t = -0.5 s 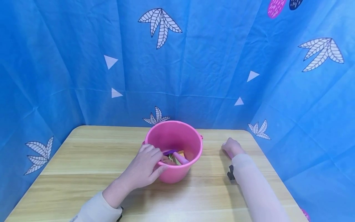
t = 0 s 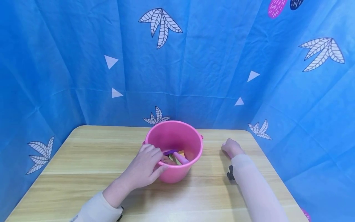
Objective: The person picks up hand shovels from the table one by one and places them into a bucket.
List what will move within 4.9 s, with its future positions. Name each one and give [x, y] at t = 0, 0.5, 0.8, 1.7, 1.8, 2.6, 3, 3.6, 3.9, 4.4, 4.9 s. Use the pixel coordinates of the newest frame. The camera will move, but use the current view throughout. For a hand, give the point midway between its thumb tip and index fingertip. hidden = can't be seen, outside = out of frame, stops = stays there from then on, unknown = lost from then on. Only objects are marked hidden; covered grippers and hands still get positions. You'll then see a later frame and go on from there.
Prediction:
toy shovel with pink handle and purple blade: hidden hidden hidden [226, 151] [225, 151] [218, 146] [217, 145] [217, 142] [217, 140] [218, 135] [218, 128]
right hand: [224, 147] [224, 144] [222, 142] [217, 136] [216, 135] [211, 130] [212, 129] [216, 127] [218, 126] [219, 121] [221, 114]

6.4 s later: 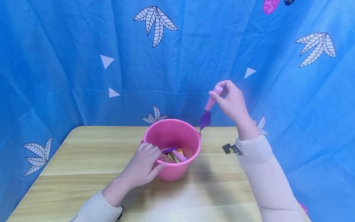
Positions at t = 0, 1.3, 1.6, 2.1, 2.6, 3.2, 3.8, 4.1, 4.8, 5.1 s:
toy shovel with pink handle and purple blade: [209, 107] [177, 120] [174, 126] [172, 129] [169, 133] [169, 138] [169, 142] [172, 144] [174, 147] [174, 147]
right hand: [212, 90] [175, 105] [173, 111] [171, 116] [170, 121] [171, 131] [172, 138] [174, 143] [175, 149] [175, 149]

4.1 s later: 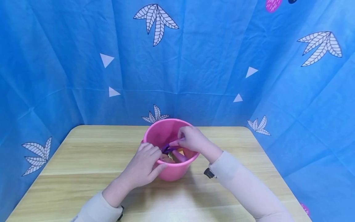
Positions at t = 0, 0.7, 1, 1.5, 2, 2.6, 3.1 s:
right hand: [174, 143] [175, 150] [175, 150] [179, 142] [183, 141] [188, 151] [189, 156]

